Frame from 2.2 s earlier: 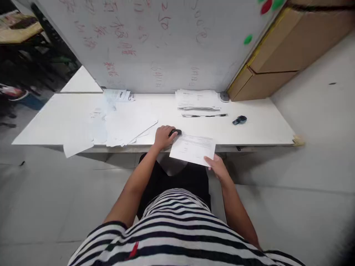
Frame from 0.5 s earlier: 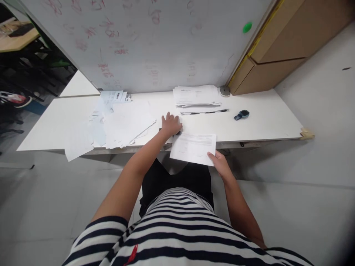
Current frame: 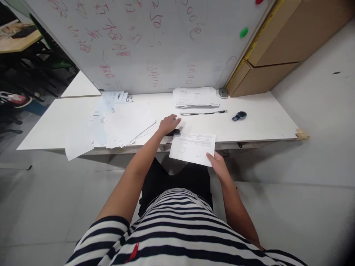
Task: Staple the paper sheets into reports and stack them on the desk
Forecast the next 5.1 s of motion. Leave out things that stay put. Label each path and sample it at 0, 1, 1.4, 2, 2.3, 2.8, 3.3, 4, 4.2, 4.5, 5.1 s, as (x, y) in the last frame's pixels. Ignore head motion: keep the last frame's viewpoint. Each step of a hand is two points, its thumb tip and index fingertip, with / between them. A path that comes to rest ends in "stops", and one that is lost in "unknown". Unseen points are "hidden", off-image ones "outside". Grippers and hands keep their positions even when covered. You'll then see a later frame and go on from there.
white printed paper sheets: (193, 149) (197, 151) (196, 151) (198, 132) (198, 96) (195, 97) stops
left hand: (180, 119)/(177, 117) (173, 134)/(169, 131) stops
right hand: (207, 152)/(205, 149) (213, 154)/(210, 151) (211, 154)/(209, 149) (212, 136)/(211, 134) (209, 98)/(209, 99) (202, 98)/(207, 91) (191, 107)/(190, 105) (188, 132)/(188, 126) (191, 134)/(190, 127) (187, 127)/(192, 117) (181, 121)/(185, 114)

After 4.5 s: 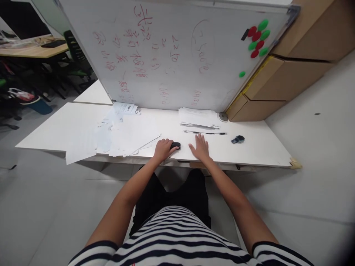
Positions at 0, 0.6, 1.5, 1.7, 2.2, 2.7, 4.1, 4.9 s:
white paper sheets with round stamp: hidden hidden (142, 133) (143, 132) (144, 133) (144, 131) (162, 139) (184, 154)
left hand: (178, 148)/(173, 144) (178, 148)/(174, 144) (149, 140)/(146, 138) (153, 141)/(147, 140) (151, 141)/(151, 142) (150, 141)/(150, 142) (148, 150)/(150, 151) (165, 158)/(166, 154)
right hand: (191, 144)/(196, 135) (185, 138)/(189, 131) (191, 149)/(195, 141) unknown

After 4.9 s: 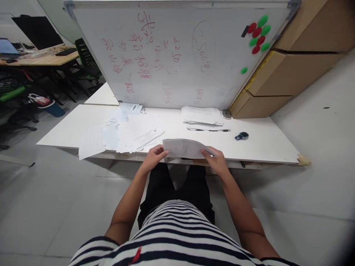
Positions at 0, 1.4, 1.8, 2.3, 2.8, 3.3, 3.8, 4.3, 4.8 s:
white paper sheets with round stamp: (186, 149) (205, 154) (201, 160) (194, 159) (195, 158) (196, 155) (197, 155) (196, 158) (213, 151)
left hand: (168, 151)/(169, 149) (178, 145)/(177, 136) (179, 146)/(175, 141) (179, 147)/(176, 142) (185, 132)/(182, 136) (188, 135)/(182, 131) (189, 136)/(184, 132) (172, 128)/(175, 128) (176, 143)/(175, 139)
right hand: (202, 151)/(200, 149) (211, 166)/(212, 172) (209, 168)/(209, 170) (202, 166)/(203, 169) (204, 165)/(205, 166) (208, 163)/(207, 165) (208, 163)/(207, 164) (210, 164)/(208, 168) (231, 164)/(228, 167)

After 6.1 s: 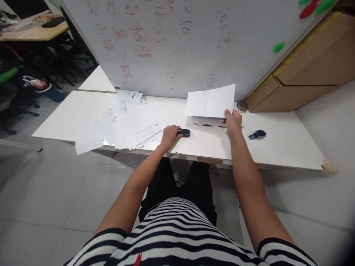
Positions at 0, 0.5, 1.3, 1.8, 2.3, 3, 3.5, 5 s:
white paper sheets with QR code: hidden hidden hidden hidden hidden hidden (137, 121) (205, 170)
left hand: (182, 135)/(181, 129) (183, 134)/(181, 129) (182, 134)/(180, 125) (152, 127)/(145, 122) (149, 128)/(145, 125) (149, 126)/(145, 123) (146, 126)/(143, 122) (150, 137)/(145, 132)

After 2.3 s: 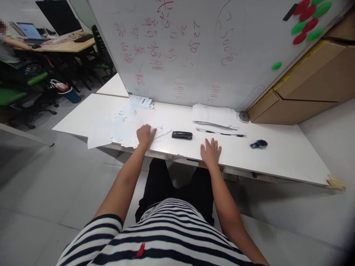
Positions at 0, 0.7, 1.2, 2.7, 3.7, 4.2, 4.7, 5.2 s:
white paper sheets with QR code: hidden hidden (144, 123) (204, 173) (221, 164) (223, 163) (198, 159) (198, 163)
left hand: (155, 129)/(151, 127) (155, 128)/(151, 125) (152, 128)/(150, 124) (155, 138)/(151, 133) (173, 154)/(174, 157) (193, 167)/(187, 171) (196, 171)/(192, 167) (195, 168)/(197, 172)

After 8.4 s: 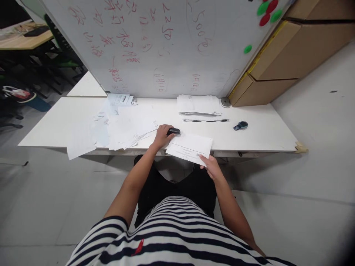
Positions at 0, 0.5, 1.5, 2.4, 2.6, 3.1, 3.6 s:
white paper sheets with QR code: (190, 148) (188, 148) (187, 148) (203, 151) (201, 151) (196, 152) (198, 130)
left hand: (175, 134)/(174, 129) (179, 123)/(178, 122) (180, 120)/(178, 117) (168, 126)/(166, 131) stops
right hand: (200, 155)/(198, 156) (197, 155)/(195, 155) (197, 156)/(194, 156) (218, 158)/(215, 158) (216, 159)/(213, 158) (211, 158)/(208, 159) (209, 128)/(209, 130)

